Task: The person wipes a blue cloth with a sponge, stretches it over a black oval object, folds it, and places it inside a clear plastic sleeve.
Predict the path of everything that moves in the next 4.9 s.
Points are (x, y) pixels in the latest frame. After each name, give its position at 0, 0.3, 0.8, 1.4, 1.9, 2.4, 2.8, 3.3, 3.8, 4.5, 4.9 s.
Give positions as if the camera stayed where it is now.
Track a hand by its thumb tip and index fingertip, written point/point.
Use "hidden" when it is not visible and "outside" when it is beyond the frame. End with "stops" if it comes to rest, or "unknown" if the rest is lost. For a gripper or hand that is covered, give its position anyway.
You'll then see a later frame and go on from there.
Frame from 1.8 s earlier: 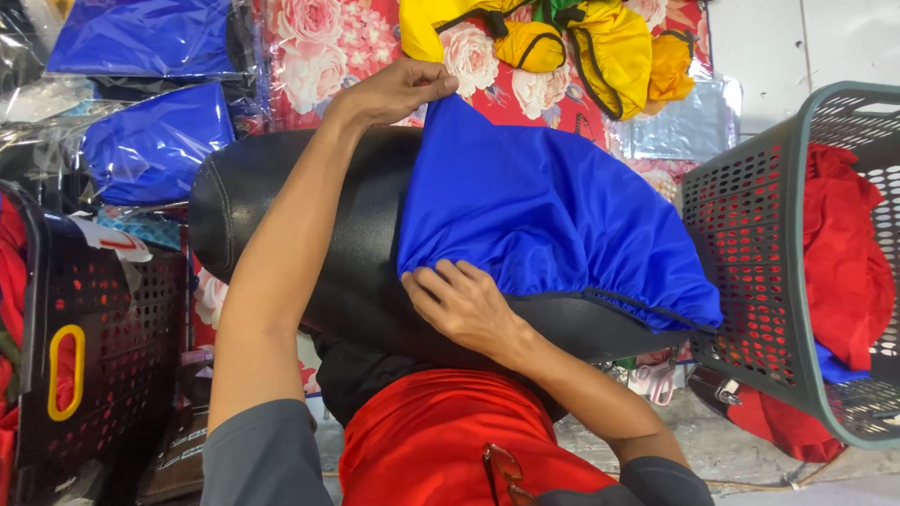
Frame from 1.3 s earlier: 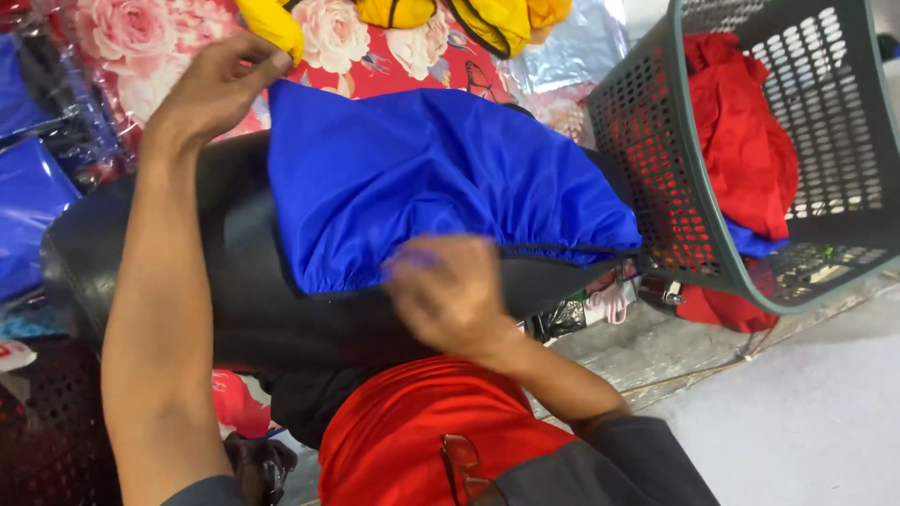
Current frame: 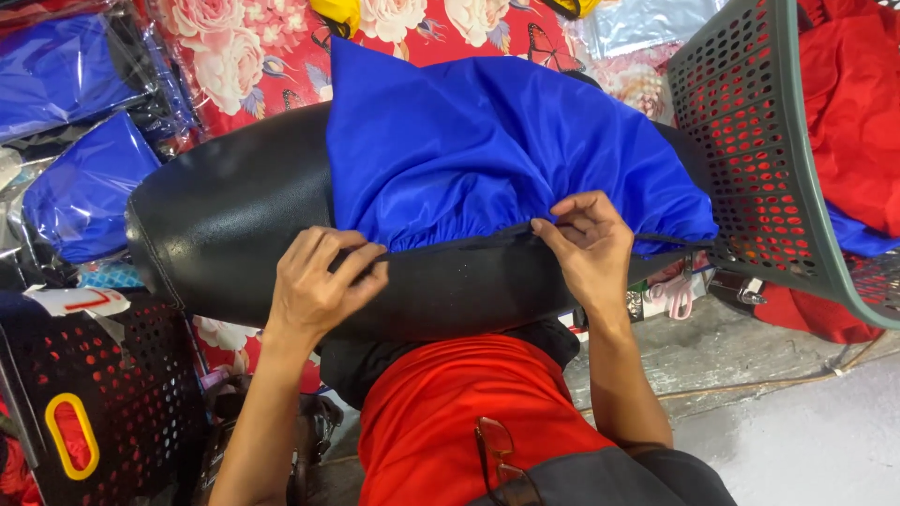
blue cloth cover with black elastic edge: (485, 155) (491, 153) (495, 152) (508, 155) (518, 156) (508, 156) (491, 170) (489, 166) (485, 167) (486, 157) (477, 164)
left hand: (386, 250)/(379, 250) (436, 245)/(435, 247) (419, 244)/(414, 243) (363, 252)/(374, 246) (375, 243)/(378, 238) (388, 248)/(377, 241) (383, 296)/(377, 284) (315, 120)/(303, 60) (321, 117)/(324, 105) (487, 258)/(481, 224) (518, 250)/(515, 236)
right hand: (535, 221)/(558, 210) (537, 223)/(558, 211) (538, 225)/(556, 216) (549, 228)/(561, 212) (591, 249)/(599, 233) (559, 232)/(546, 225) (536, 271)/(540, 247) (525, 256)/(520, 235) (522, 250)/(517, 231) (682, 221)/(721, 192) (680, 257)/(707, 219)

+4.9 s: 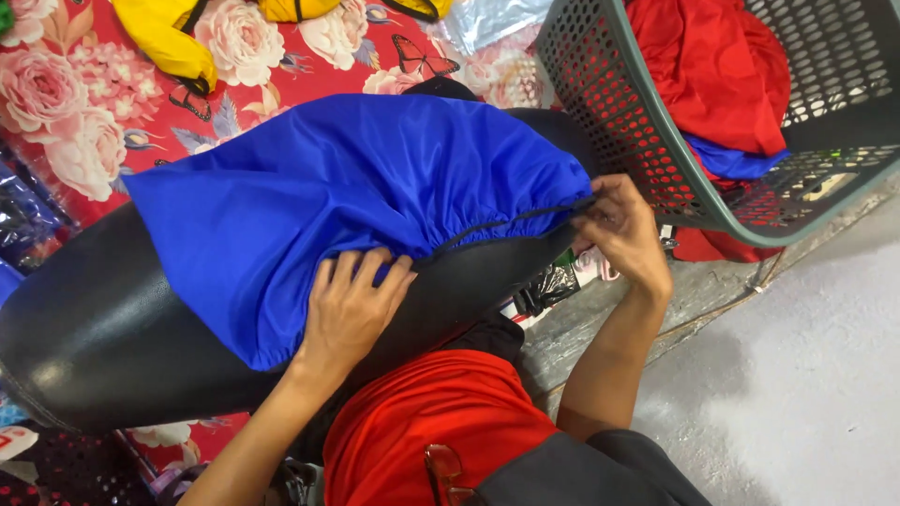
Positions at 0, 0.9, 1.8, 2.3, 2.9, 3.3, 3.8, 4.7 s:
right hand: (576, 234)/(588, 192) (574, 180)/(585, 173) (508, 234)/(497, 225) (498, 227)/(500, 233) (512, 241)/(509, 244) (480, 254)/(486, 253) (454, 262)/(456, 266) (574, 201)/(582, 206)

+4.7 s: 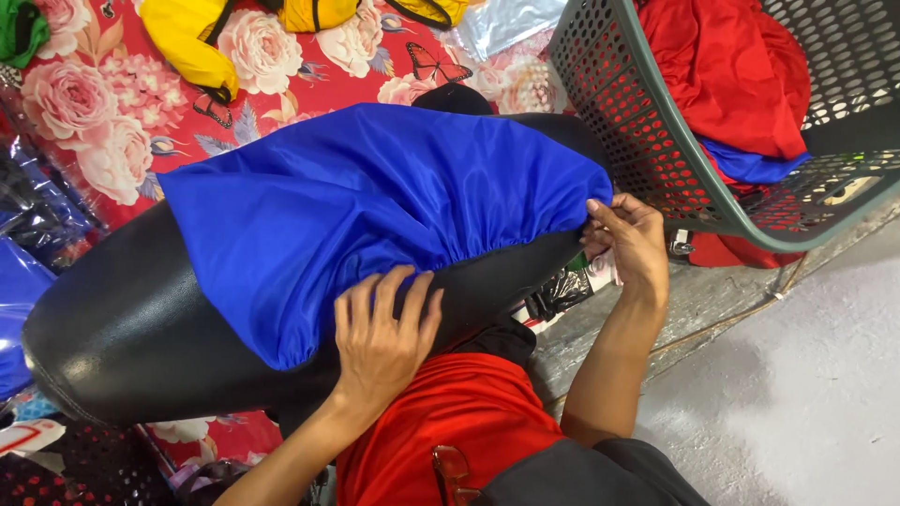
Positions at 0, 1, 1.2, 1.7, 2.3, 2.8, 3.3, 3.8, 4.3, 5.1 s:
blue cloth cover with black elastic edge: (373, 208) (314, 237) (318, 241) (297, 247) (291, 245) (300, 240) (303, 238) (275, 242) (295, 250) (309, 268)
left hand: (435, 290)/(427, 274) (457, 310)/(439, 276) (433, 335)/(439, 314) (311, 380)/(296, 363) (284, 379)/(278, 371) (282, 373)/(276, 367) (293, 381)/(288, 371) (384, 356)/(368, 339) (462, 348)/(452, 303) (197, 258)/(134, 214)
right hand: (585, 206)/(593, 211) (350, 331)/(350, 325) (311, 351)/(302, 354) (293, 376)/(310, 376) (403, 296)/(401, 288) (402, 296)/(388, 292) (414, 284)/(408, 285) (403, 221)/(396, 180) (386, 256)/(388, 218) (388, 254)/(376, 211)

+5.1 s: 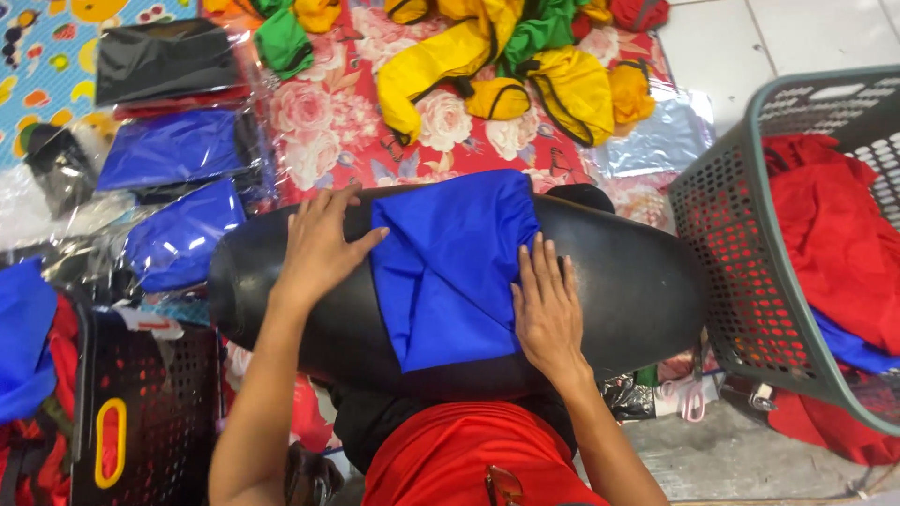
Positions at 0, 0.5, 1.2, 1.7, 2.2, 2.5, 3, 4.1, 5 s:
blue cloth cover with black elastic edge: (453, 270) (452, 269) (451, 269) (454, 267) (452, 259) (452, 265) (471, 271) (463, 271) (460, 280)
left hand: (382, 232)/(359, 188) (380, 217)/(383, 192) (365, 211)/(374, 197) (450, 306)/(453, 300) (492, 320)/(515, 301) (501, 290)/(528, 254) (498, 295)/(524, 259) (494, 304)/(505, 270) (482, 322)/(479, 294)
right hand: (513, 283)/(521, 245) (514, 284)/(522, 245) (516, 280)/(525, 243) (515, 283)/(524, 245) (515, 281)/(525, 244) (518, 284)/(535, 242) (577, 268)/(566, 258) (567, 334)/(553, 312) (555, 353)/(539, 334)

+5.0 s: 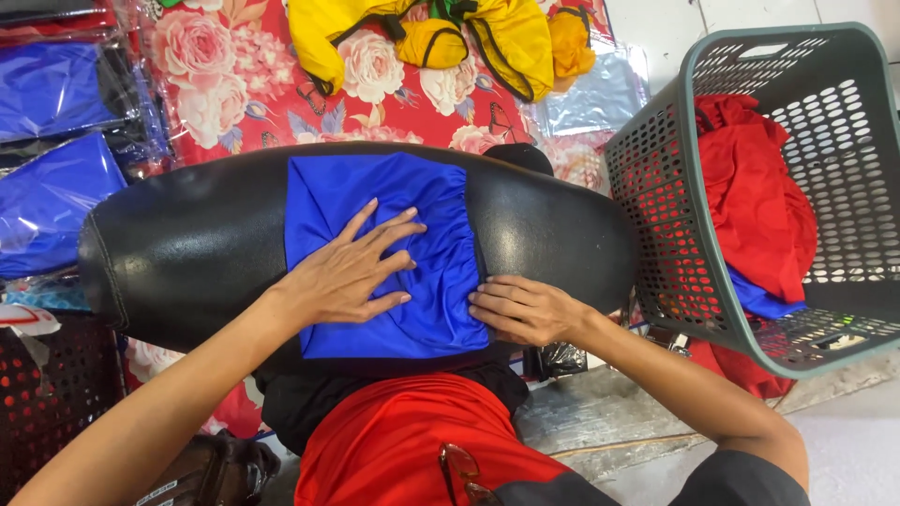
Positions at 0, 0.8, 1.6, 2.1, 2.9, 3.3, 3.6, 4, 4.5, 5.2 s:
blue cloth cover with black elastic edge: (384, 256) (381, 258) (413, 260) (414, 260) (403, 263) (407, 269) (403, 265) (403, 258) (403, 256) (396, 252)
left hand: (411, 301)/(406, 270) (410, 303)/(401, 270) (336, 302)/(370, 273) (354, 258)/(345, 264) (322, 239)/(321, 229) (322, 243)/(318, 236) (319, 240)/(299, 226) (284, 231)/(298, 178) (332, 216)/(332, 215) (296, 189)/(313, 184)
right hand: (488, 331)/(472, 312) (475, 308)/(426, 293) (491, 237)/(485, 211) (501, 237)/(496, 239) (490, 207)/(482, 202) (491, 227)/(498, 195) (479, 222)/(480, 202) (484, 218)/(484, 198) (475, 199)/(476, 211) (466, 197)/(489, 189)

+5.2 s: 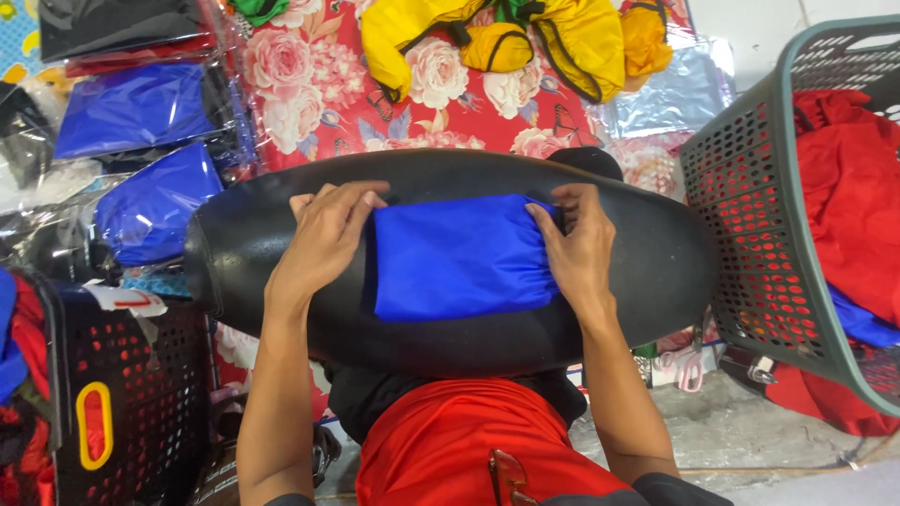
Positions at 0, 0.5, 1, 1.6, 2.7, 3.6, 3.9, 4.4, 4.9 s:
left hand: (373, 195)/(388, 190) (388, 242)/(386, 214) (412, 207)/(418, 185) (527, 311)/(536, 213) (535, 306)/(532, 207) (530, 313)/(528, 211) (531, 318)/(529, 212) (530, 307)/(513, 208) (442, 222)/(435, 188)
right hand: (533, 204)/(558, 196) (533, 204)/(554, 203) (530, 206)/(553, 202) (552, 255)/(579, 239) (561, 284)/(571, 263) (546, 228)/(553, 221) (549, 227)/(549, 224) (523, 246)/(526, 210) (507, 251)/(510, 203)

